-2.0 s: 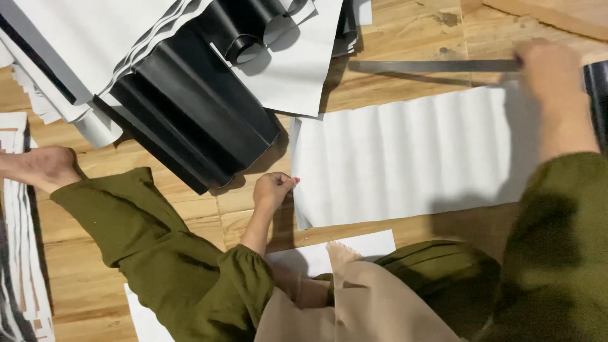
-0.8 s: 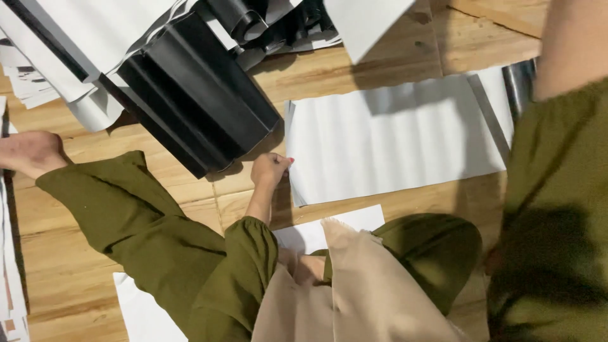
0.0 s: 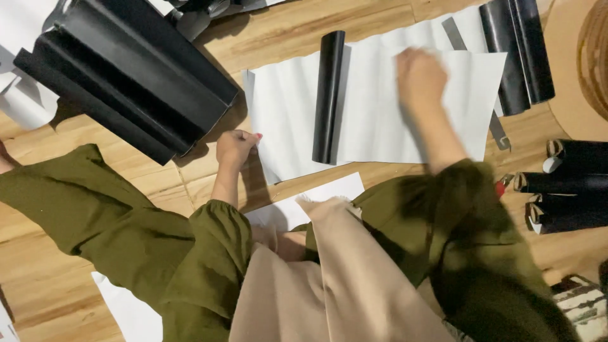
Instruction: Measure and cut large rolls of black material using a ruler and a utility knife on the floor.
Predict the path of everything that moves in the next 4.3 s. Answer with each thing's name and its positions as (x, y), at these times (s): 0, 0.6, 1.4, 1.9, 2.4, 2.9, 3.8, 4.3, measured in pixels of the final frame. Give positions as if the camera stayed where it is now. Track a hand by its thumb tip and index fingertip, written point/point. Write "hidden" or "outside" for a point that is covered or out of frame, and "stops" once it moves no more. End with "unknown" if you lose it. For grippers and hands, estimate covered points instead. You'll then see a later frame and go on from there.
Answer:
cut black sheet with white backing: (409, 105) (358, 100) (391, 88) (374, 90) (374, 93) (373, 94) (355, 88) (351, 92)
long partly unrolled black roll with white backing: (389, 46) (480, 65) (511, 101) (511, 68) (505, 76) (499, 79) (487, 66) (480, 58)
wavy glossy black sheets: (131, 76) (131, 76) (131, 76) (131, 76) (131, 76) (131, 76) outside hidden
left hand: (259, 137)/(256, 144) (254, 138)/(253, 141) (258, 138)/(255, 143) (257, 138)/(255, 142) (252, 139)/(255, 139) (256, 134)/(256, 139) (247, 133)/(250, 139) (251, 134)/(252, 137)
right hand: (399, 59)/(408, 60) (268, 129)/(286, 127) (283, 142)/(293, 114) (269, 150)/(256, 135) (260, 155)/(255, 130) (259, 156)/(255, 129) (84, 96)/(38, 56) unknown

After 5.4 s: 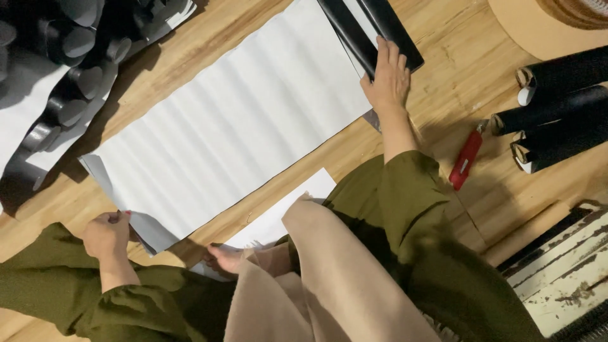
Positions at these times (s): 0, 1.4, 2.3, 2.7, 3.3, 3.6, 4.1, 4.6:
cut black sheet with white backing: (233, 128) (223, 137) (222, 150) (221, 146) (220, 147) (223, 149) (226, 140) (225, 137)
long partly unrolled black roll with white backing: (389, 33) (380, 36) (396, 50) (426, 42) (439, 51) (458, 46) (444, 30) (433, 21)
left hand: (125, 210)/(123, 220) (110, 222)/(107, 235) (104, 227)/(100, 236) (104, 227)/(102, 235) (103, 230)/(102, 238) (106, 229)/(102, 238) (108, 227)/(101, 232) (108, 230)/(106, 229)
right hand: (367, 75)/(381, 38) (427, 27)/outside (342, 94)/(319, 61) (367, 58)/(385, 17) (381, 60)/(381, 23) (406, 33)/(436, 20) (262, 141)/(255, 108) (245, 152)/(242, 121)

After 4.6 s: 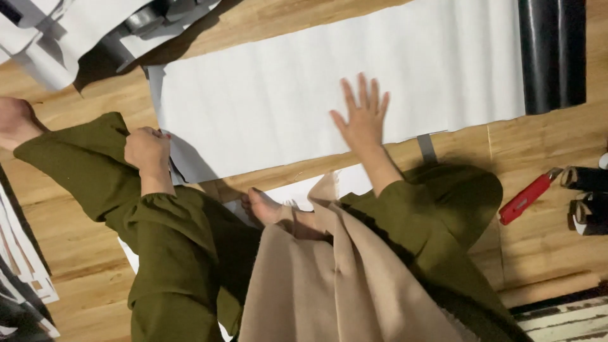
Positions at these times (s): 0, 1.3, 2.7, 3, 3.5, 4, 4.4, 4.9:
steel ruler: (427, 148) (548, 77) (416, 80) (432, 83) (522, 106) stops
cut black sheet with white backing: (299, 95) (304, 96) (301, 101) (304, 103) (307, 105) (304, 106) (311, 104) (312, 96)
long partly unrolled black roll with white backing: (570, 55) (563, 84) (575, 79) (572, 83) (574, 90) (572, 94) (573, 86) hidden
right hand: (331, 115)/(342, 84) (491, 138)/(511, 138) (404, 132)/(403, 142) (419, 134)/(419, 144) (478, 104)/(485, 112) (440, 114)/(446, 122) (433, 106)/(450, 99) (188, 140)/(178, 115)

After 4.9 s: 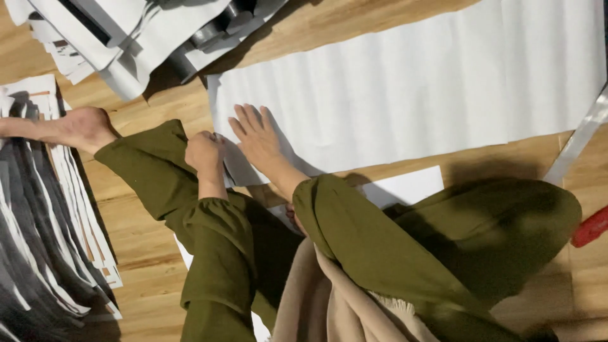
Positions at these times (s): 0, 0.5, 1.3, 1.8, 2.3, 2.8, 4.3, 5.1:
steel ruler: (587, 128) (587, 128) (587, 128) (587, 128) (587, 128) (599, 109) (497, 84) (500, 86)
left hand: (217, 141)/(217, 141) (221, 135)/(215, 138) (221, 140)/(216, 147) (229, 135)/(205, 127) (463, 95)/(476, 69) (457, 110)/(491, 57) (462, 114)/(501, 49) (462, 113)/(500, 49)
right hand: (239, 143)/(231, 119) (351, 102)/(362, 72) (467, 108)/(498, 66) (454, 115)/(493, 63) (470, 99)/(486, 63) (559, 145)/(597, 153) (487, 151)/(505, 156) (493, 151)/(512, 158)

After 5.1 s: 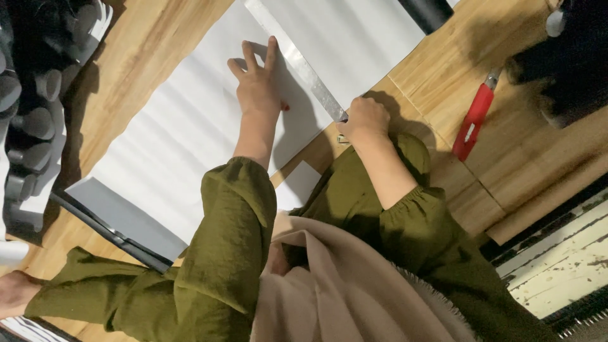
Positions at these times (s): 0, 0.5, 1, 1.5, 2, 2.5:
left hand: (285, 108)/(269, 36) (287, 108)/(269, 36) (284, 107)/(268, 35) (309, 89)/(268, 37) (300, 93)/(262, 31) (280, 92)/(261, 27)
right hand: (335, 125)/(355, 121) (338, 125)/(357, 121) (340, 120)/(358, 124) (341, 127)/(357, 124) (335, 128)/(360, 126) (455, 108)/(487, 99)

